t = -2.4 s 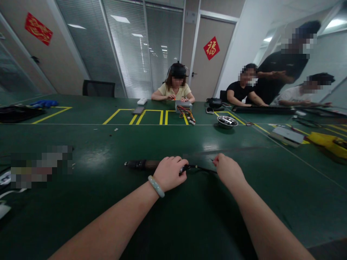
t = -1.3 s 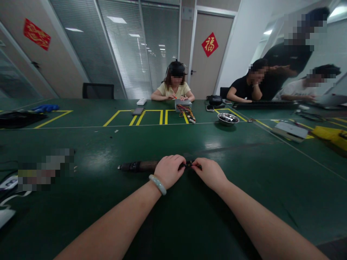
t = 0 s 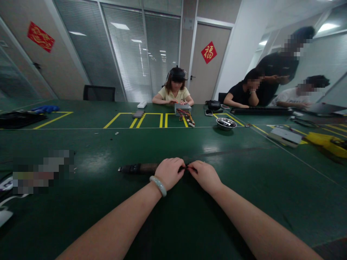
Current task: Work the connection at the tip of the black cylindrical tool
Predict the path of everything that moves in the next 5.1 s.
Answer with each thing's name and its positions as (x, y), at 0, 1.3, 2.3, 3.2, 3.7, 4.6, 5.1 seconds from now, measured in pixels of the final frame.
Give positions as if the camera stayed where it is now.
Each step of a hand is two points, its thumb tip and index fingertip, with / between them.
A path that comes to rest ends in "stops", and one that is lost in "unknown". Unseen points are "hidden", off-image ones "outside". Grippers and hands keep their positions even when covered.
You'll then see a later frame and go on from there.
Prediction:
black cylindrical corded tool: (152, 168) (181, 161) hidden (267, 161) stops
left hand: (184, 170)/(185, 168) (183, 173)/(188, 154) (188, 180)/(187, 163) (186, 180)/(187, 164) (185, 185)/(187, 165) stops
right hand: (191, 169)/(189, 168) (211, 158)/(212, 158) unknown

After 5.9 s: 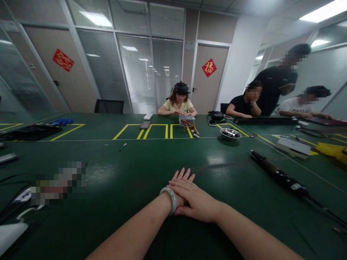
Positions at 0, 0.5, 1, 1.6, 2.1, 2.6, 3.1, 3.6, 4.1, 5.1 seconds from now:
black cylindrical corded tool: (277, 174) (277, 174) (277, 174) (279, 173) (280, 174) (256, 168) (176, 172) (165, 179) (165, 180) (167, 184)
right hand: (177, 219)/(168, 187) (179, 215)/(170, 185) (255, 159)/(268, 155) (286, 186)/(303, 182) (292, 184)/(301, 182) (273, 179)/(273, 168) (194, 179)/(193, 167) (195, 181)/(194, 166) (223, 174)/(221, 174) (206, 184)/(204, 185)

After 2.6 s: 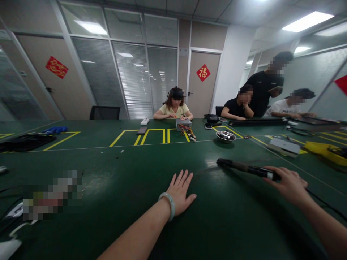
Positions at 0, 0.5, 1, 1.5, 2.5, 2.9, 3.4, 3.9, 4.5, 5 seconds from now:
black cylindrical corded tool: (249, 169) (174, 177) (163, 184) (163, 186) (166, 189) (166, 189) (166, 188) stops
left hand: (195, 195)/(193, 174) (194, 190)/(193, 167) (189, 187)/(189, 167) (189, 186)/(190, 175) (192, 189)/(193, 184) stops
right hand: (266, 179)/(266, 169) (192, 183)/(191, 171) (193, 185)/(192, 170) (219, 176)/(218, 176) (203, 187)/(202, 189) stops

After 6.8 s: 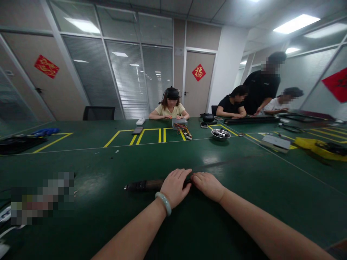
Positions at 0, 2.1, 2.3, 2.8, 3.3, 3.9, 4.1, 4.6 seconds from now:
black cylindrical corded tool: (159, 185) (241, 171) (241, 171) (241, 171) (241, 171) (243, 169) (243, 169) (211, 170)
left hand: (190, 184)/(193, 172) (188, 198)/(190, 180) stops
right hand: (195, 183)/(192, 181) (166, 202)/(160, 191) (168, 203)/(161, 190) (168, 203)/(161, 190) (173, 196)/(167, 181) (252, 175)/(261, 167) (254, 178)/(257, 170) (220, 175)/(218, 166)

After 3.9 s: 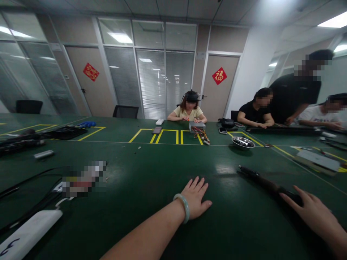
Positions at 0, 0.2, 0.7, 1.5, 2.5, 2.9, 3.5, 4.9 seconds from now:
black cylindrical corded tool: (271, 186) (271, 185) (234, 180) (182, 186) (183, 186) (185, 185) (185, 187) (182, 186)
right hand: (284, 195)/(296, 187) (286, 198)/(290, 190) (243, 188)/(241, 177) (206, 193)/(202, 176) (223, 185)/(221, 185) (225, 195)/(223, 192) (221, 190)/(219, 190) (221, 184)/(220, 184)

